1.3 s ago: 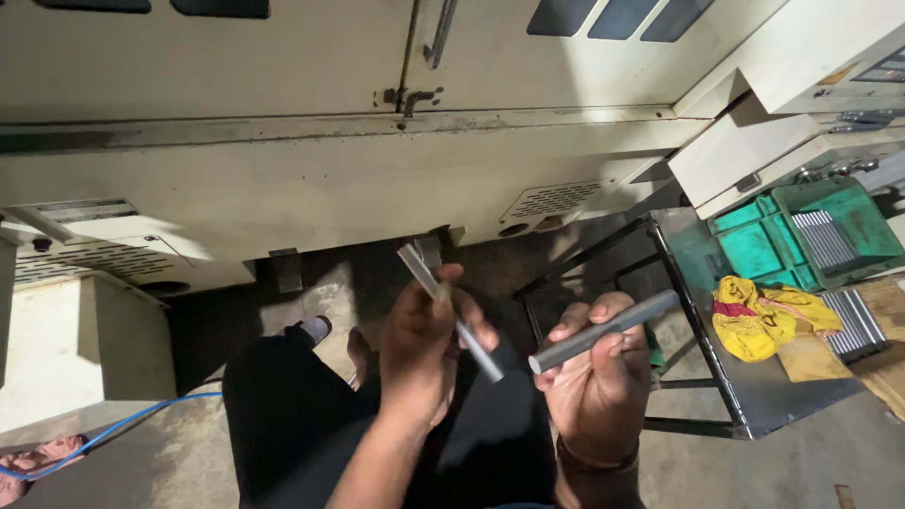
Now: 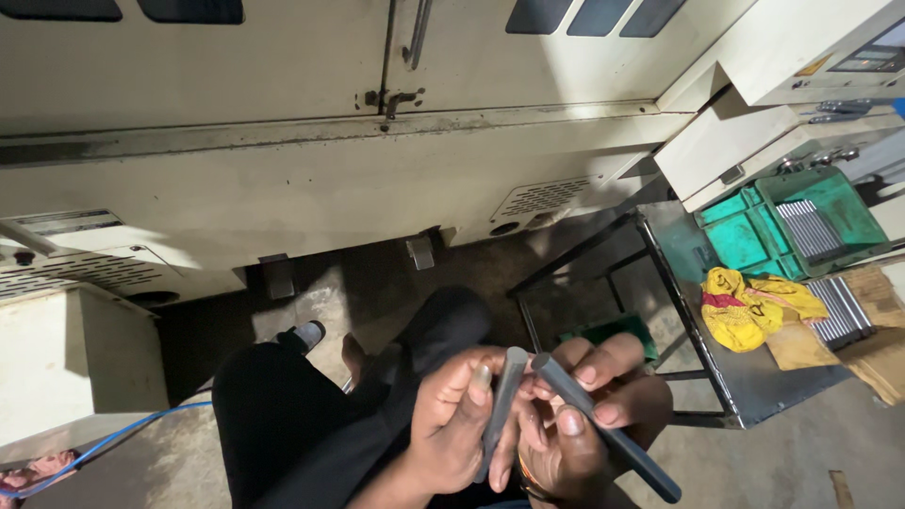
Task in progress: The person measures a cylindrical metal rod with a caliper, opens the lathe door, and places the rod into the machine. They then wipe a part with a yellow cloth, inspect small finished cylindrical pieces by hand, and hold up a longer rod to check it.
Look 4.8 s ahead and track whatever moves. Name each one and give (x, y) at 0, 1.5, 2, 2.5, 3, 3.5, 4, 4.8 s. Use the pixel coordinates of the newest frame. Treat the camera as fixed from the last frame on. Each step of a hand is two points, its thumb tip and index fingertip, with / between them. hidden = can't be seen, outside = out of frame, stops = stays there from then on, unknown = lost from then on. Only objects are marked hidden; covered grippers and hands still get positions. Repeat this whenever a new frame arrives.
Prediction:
cylindrical steel rod: (499, 413) (515, 416) (492, 387) (487, 368) (480, 386) (481, 393) (486, 383) (487, 379)
cylindrical steel rod: (607, 427) (598, 363) (612, 341) (607, 405) (584, 403) (578, 392) (579, 383) (571, 373)
left hand: (474, 384)/(529, 370) (508, 388)/(538, 364) (498, 377)/(521, 345) (509, 407)/(518, 360) (498, 437)/(497, 411) (504, 446)/(510, 423) (508, 435)/(511, 415) (510, 425)/(501, 410)
right hand: (571, 413)/(601, 408) (592, 377)/(599, 358) (607, 345)/(613, 339) (566, 395)/(594, 392) (542, 405)/(575, 390) (535, 404)/(563, 392) (557, 393)/(577, 380) (540, 379)/(566, 370)

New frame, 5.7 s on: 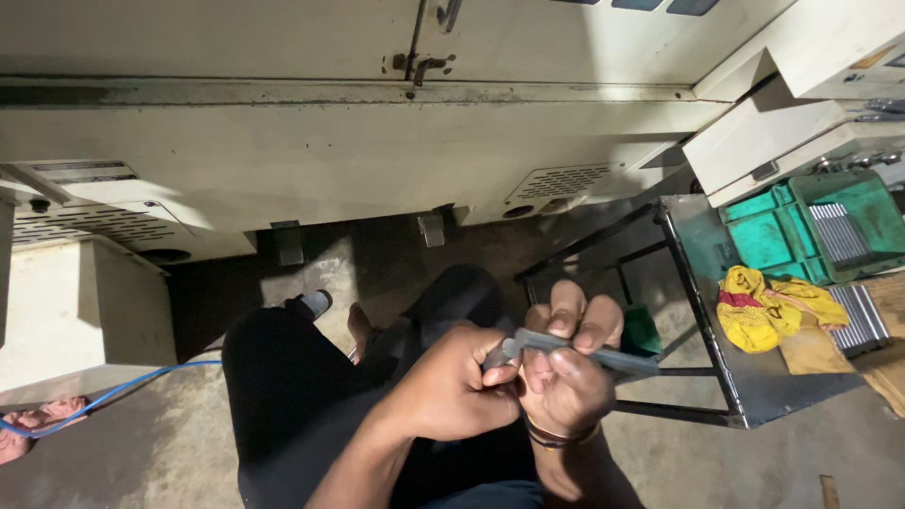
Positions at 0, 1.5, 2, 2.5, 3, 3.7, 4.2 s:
cylindrical steel rod: (498, 358) (505, 318) (507, 328) (496, 336) (486, 320) (484, 323) (500, 328)
cylindrical steel rod: (587, 352) (716, 418) (674, 428) (621, 383) (672, 371) (613, 371) (748, 428)
left hand: (513, 402)/(497, 385) (505, 332)/(493, 321) (507, 343)/(496, 328) (505, 334)/(487, 333) (496, 324)/(480, 322) (492, 327)/(484, 323) (506, 330)/(491, 326)
right hand: (560, 352)/(584, 345) (672, 378)/(629, 388) (651, 405)/(615, 401) (601, 365)/(598, 362) (737, 376)/(635, 326) (599, 388)/(582, 312) (623, 380)/(600, 368)

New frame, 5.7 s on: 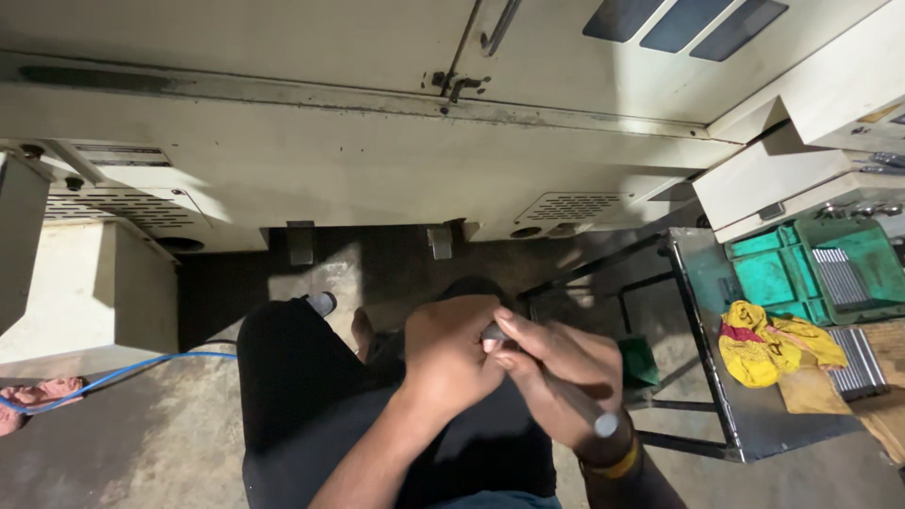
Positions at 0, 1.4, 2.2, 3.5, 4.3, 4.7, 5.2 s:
cylindrical steel rod: (492, 334) (499, 365) (451, 316) (473, 289) (466, 278) stops
cylindrical steel rod: (563, 386) (634, 386) (585, 322) (593, 366) (615, 356) stops
left hand: (511, 333)/(495, 330) (507, 355)/(491, 351) (465, 310)/(442, 292) (461, 266)/(467, 268) (461, 257)/(461, 258) (462, 262)/(459, 255) (462, 266)/(455, 254)
right hand: (505, 355)/(510, 317) (696, 366)/(629, 395) (575, 332)/(573, 289) (540, 336)/(557, 314) (613, 360)/(606, 351) (603, 361)/(608, 357) (601, 356)/(609, 353)

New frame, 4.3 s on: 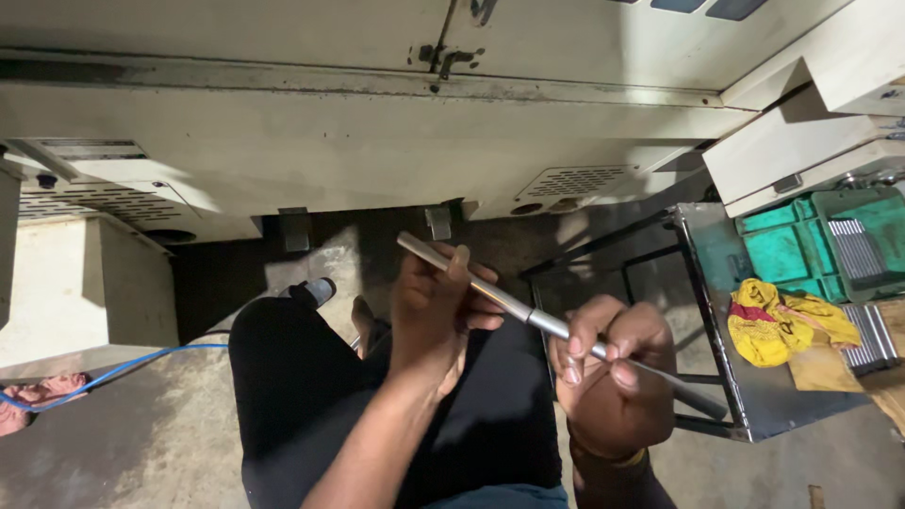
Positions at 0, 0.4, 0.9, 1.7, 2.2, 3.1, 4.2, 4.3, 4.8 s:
cylindrical steel rod: (464, 277) (463, 279) (459, 276) (462, 280) (461, 279) (464, 280) (455, 289) (449, 289) (438, 278)
cylindrical steel rod: (626, 365) (627, 366) (625, 359) (628, 366) (625, 366) (631, 371) (624, 363) (619, 354) (593, 309)
left hand: (458, 256)/(458, 255) (459, 261)/(456, 253) (460, 266)/(452, 252) (461, 268)/(454, 255) (460, 268)/(455, 254) (468, 268)/(459, 256) (470, 278)/(449, 265) (468, 279)/(444, 265) (455, 263)/(430, 261)
right hand: (624, 369)/(616, 358) (613, 369)/(618, 364) (611, 362)/(620, 359) (607, 371)/(615, 366) (607, 374)/(618, 365) (607, 376)/(620, 368) (608, 366)/(623, 357) (604, 358)/(619, 350) (558, 309)/(577, 301)

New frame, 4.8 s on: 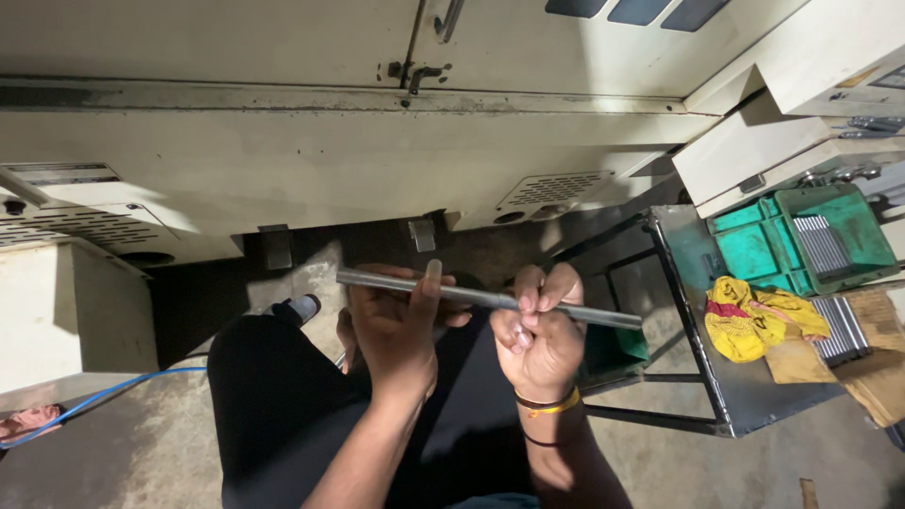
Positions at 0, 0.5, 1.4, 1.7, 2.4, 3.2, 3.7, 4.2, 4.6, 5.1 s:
cylindrical steel rod: (414, 287) (421, 286) (363, 257) (343, 306) (352, 291) (345, 287) (357, 292) (356, 291) (355, 294) (357, 285)
cylindrical steel rod: (567, 311) (568, 310) (474, 279) (415, 293) (379, 289) (368, 291) (373, 291) (380, 274) (375, 277) (382, 272)
left hand: (430, 272)/(406, 271) (435, 274)/(412, 273) (371, 240)/(363, 255) (340, 281)/(348, 297) (371, 308)/(363, 304) (370, 308)/(355, 298) (362, 297)/(362, 290) (357, 298)/(358, 292) (348, 286)/(356, 292) (346, 276)/(356, 285)
right hand: (533, 313)/(552, 304) (521, 309)/(537, 301) (438, 276)/(440, 280) (393, 299)/(392, 303) (376, 305)/(380, 299) (374, 315)/(378, 311) (379, 307)/(382, 303) (385, 301)/(390, 291) stops

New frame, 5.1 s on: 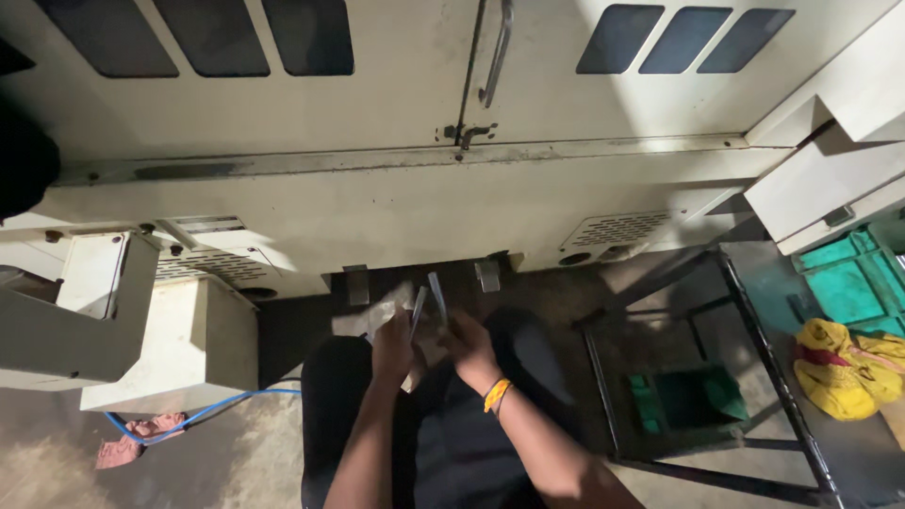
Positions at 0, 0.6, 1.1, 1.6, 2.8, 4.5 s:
cylindrical steel rod: (416, 314) (407, 311) (437, 39) outside (27, 127) hidden
cylindrical steel rod: (440, 304) (469, 309) (529, 115) (515, 135) outside outside
cream lathe door with windows: (262, 79) (262, 79) (262, 79) outside outside outside
cream lathe door with windows: (641, 68) (641, 68) (641, 68) outside outside outside
left hand: (406, 304)/(416, 315) (425, 316)/(419, 310) (476, 69)/(446, 22) (422, 41)/(421, 1) (84, 85)/(29, 68) (56, 28)/outside
right hand: (441, 333)/(441, 323) (452, 318)/(452, 318) (505, 110)/(506, 76) (501, 119)/(499, 118) outside (324, 11)/(330, 6)

